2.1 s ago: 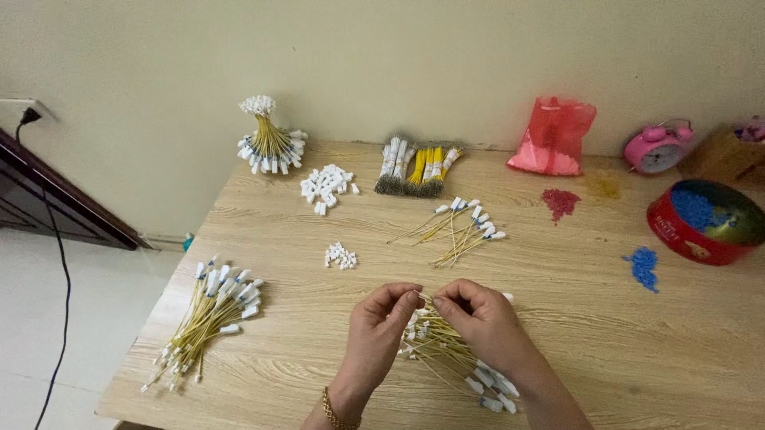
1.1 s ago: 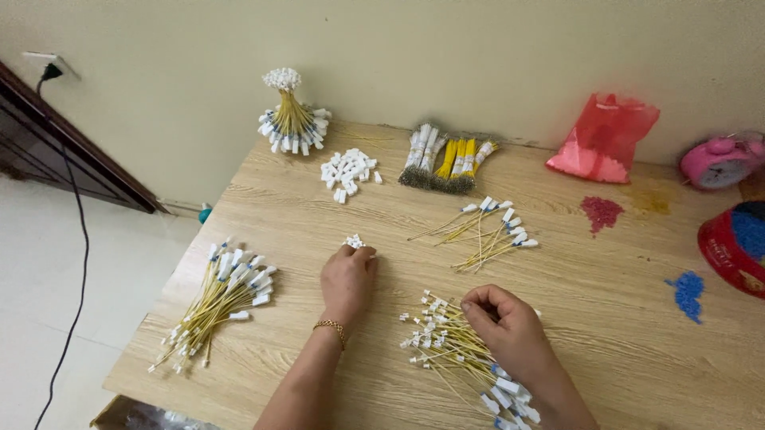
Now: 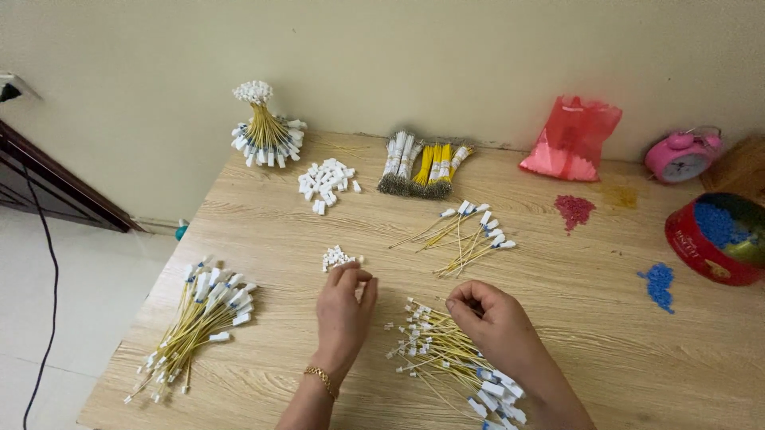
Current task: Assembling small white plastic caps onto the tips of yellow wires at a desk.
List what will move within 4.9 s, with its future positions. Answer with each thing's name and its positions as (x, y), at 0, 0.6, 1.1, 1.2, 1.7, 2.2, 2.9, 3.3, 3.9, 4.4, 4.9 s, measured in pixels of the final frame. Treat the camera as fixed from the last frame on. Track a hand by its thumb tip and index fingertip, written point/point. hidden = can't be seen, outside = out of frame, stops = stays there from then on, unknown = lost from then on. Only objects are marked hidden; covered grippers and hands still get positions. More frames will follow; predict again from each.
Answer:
yellow wire with white connector: hidden hidden hidden hidden hidden hidden (428, 234) (449, 274) (430, 281) stops
left hand: (371, 281)/(367, 279) (410, 295)/(419, 288) (415, 292)/(423, 286) (416, 292)/(425, 285) (420, 290)/(428, 283) (424, 301)/(428, 299) (406, 256)/(391, 232) (437, 272)/(440, 278) (420, 280)/(423, 281) (411, 279)/(420, 278) (413, 279)/(420, 274)
right hand: (452, 307)/(450, 309) (441, 305)/(443, 305) (441, 302)/(448, 302) (440, 300)/(445, 301) (442, 296)/(446, 295) (444, 289)/(452, 298) (442, 227)/(442, 220) (472, 279)/(474, 264) (434, 284)/(439, 278) (441, 281)/(444, 277) (437, 282)/(438, 281)

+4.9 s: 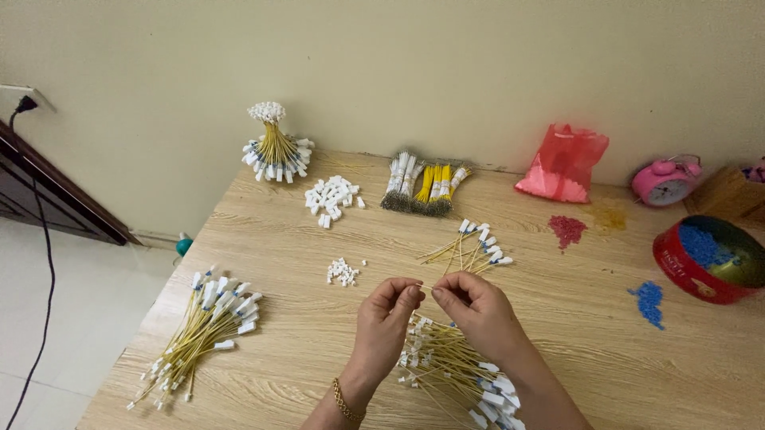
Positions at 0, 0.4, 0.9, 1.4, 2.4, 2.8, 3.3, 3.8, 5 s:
yellow wire with white connector: (429, 288) (424, 294) (437, 288) (438, 289) (442, 302) (444, 300) (446, 303) hidden hidden
small white plastic cap: hidden hidden hidden (410, 277) (429, 300) (431, 299) (437, 304) hidden hidden
left hand: (414, 291)/(420, 287) (414, 296)/(417, 299) (373, 263)/(363, 257) (408, 279)/(411, 275) (420, 303)/(426, 295) (426, 302)/(431, 295) (432, 306)/(435, 301) (419, 324)/(424, 319) (426, 296)/(429, 299)
right hand: (436, 294)/(437, 293) (433, 302)/(433, 298) (441, 294)/(443, 295) (443, 293)/(444, 298) (446, 304)/(448, 308) (444, 302)/(449, 307) (444, 305)/(445, 311) (466, 240)/(467, 237) (511, 286)/(512, 280)

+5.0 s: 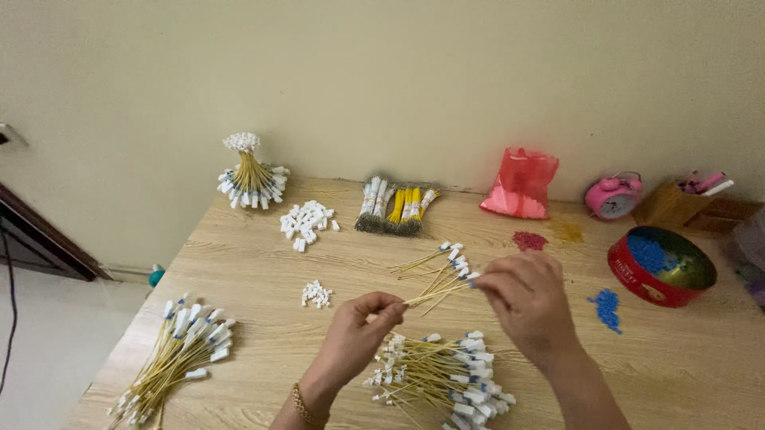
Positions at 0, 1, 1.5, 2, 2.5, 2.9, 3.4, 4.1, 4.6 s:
yellow wire with white connector: (440, 293) (413, 309) (410, 311) (410, 307) (409, 312) (407, 310) (423, 303) (422, 322) (423, 325)
left hand: (400, 308)/(404, 310) (406, 317)/(412, 315) (400, 312)/(408, 313) (397, 312)/(403, 309) (400, 312)/(402, 311) (387, 306)/(393, 313) (333, 287)/(331, 287) (401, 325)/(403, 314) (400, 330)/(403, 318)
right hand: (477, 292)/(477, 285) (421, 311)/(419, 313) (414, 318)/(415, 317) (419, 312)/(418, 314) (414, 317)/(416, 319) (415, 315)/(414, 315) (428, 306)/(429, 310) (429, 326)/(430, 331) (427, 330)/(428, 335)

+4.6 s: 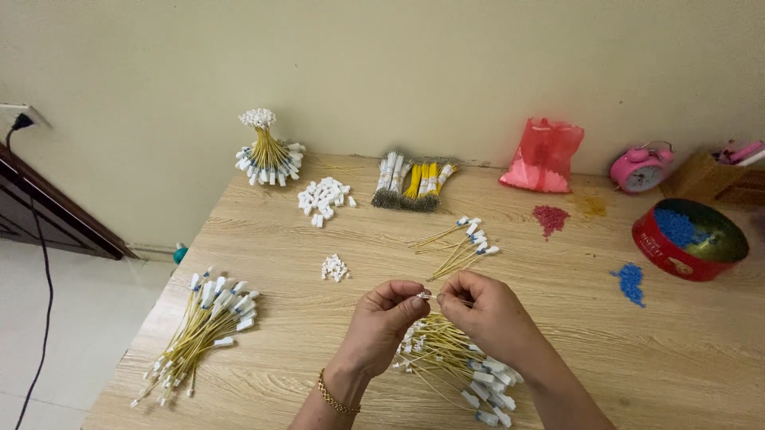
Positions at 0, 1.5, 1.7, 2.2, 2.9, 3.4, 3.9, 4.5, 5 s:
yellow wire with white connector: hidden (440, 223) (442, 221) (447, 259) (426, 293) (426, 297) (434, 283) stops
right hand: (442, 301)/(444, 306) (463, 230)/(458, 225) (464, 226)/(464, 219) (485, 264)/(484, 247) (436, 295)/(435, 294) (434, 303)/(433, 299) (440, 287)/(441, 292) stops

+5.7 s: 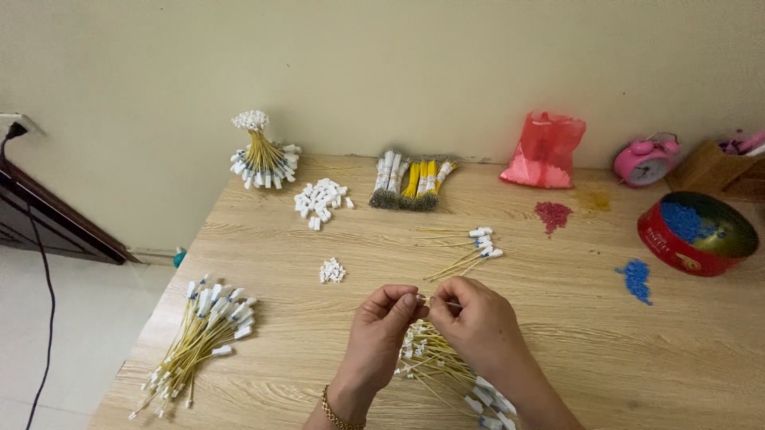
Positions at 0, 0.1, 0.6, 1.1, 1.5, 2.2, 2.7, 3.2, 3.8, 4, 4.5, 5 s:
yellow wire with white connector: hidden hidden hidden hidden hidden (442, 228) (455, 273) (438, 295) (428, 298) (426, 302) (424, 297) (428, 290)
left hand: (408, 298)/(414, 293) (407, 298)/(414, 293) (407, 296)/(415, 292) (410, 301)/(416, 296) (414, 305)/(418, 303) (410, 300)/(408, 292) (445, 278)/(443, 268) (416, 310)/(416, 313) (413, 304)/(423, 298) (413, 302)/(419, 297) (408, 301)/(412, 295) (346, 275)/(344, 274)
right hand: (434, 304)/(442, 300) (434, 304)/(442, 302) (434, 305)/(443, 304) (435, 305)/(443, 306) (430, 305)/(436, 308) (467, 233)/(469, 229) (472, 270)/(463, 269) (455, 290)/(457, 278) (436, 300)/(436, 304) (434, 303)/(434, 307) (433, 302)/(433, 302) (433, 295)/(431, 296)

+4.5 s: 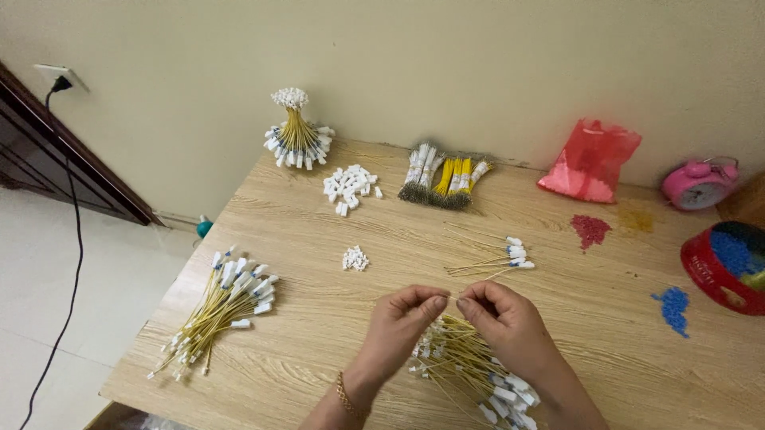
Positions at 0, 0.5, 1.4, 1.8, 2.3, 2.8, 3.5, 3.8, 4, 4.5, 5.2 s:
yellow wire with white connector: (454, 299) (457, 291) (471, 292) (472, 298) stops
small white plastic cap: hidden hidden (430, 285) (436, 285) (445, 285) (449, 291) (456, 298) stops
left hand: (438, 300)/(442, 294) (373, 265)/(371, 264) (409, 271)/(409, 265) (427, 284)/(421, 285) (434, 284)/(444, 280) (442, 294)/(449, 287) (447, 295)/(454, 301) (446, 293)/(455, 302) (442, 292)/(452, 291) stops
right hand: (463, 304)/(462, 304) (462, 298)/(460, 298) (477, 298)/(475, 301) (477, 302)/(473, 305) (468, 300)/(468, 306) stops

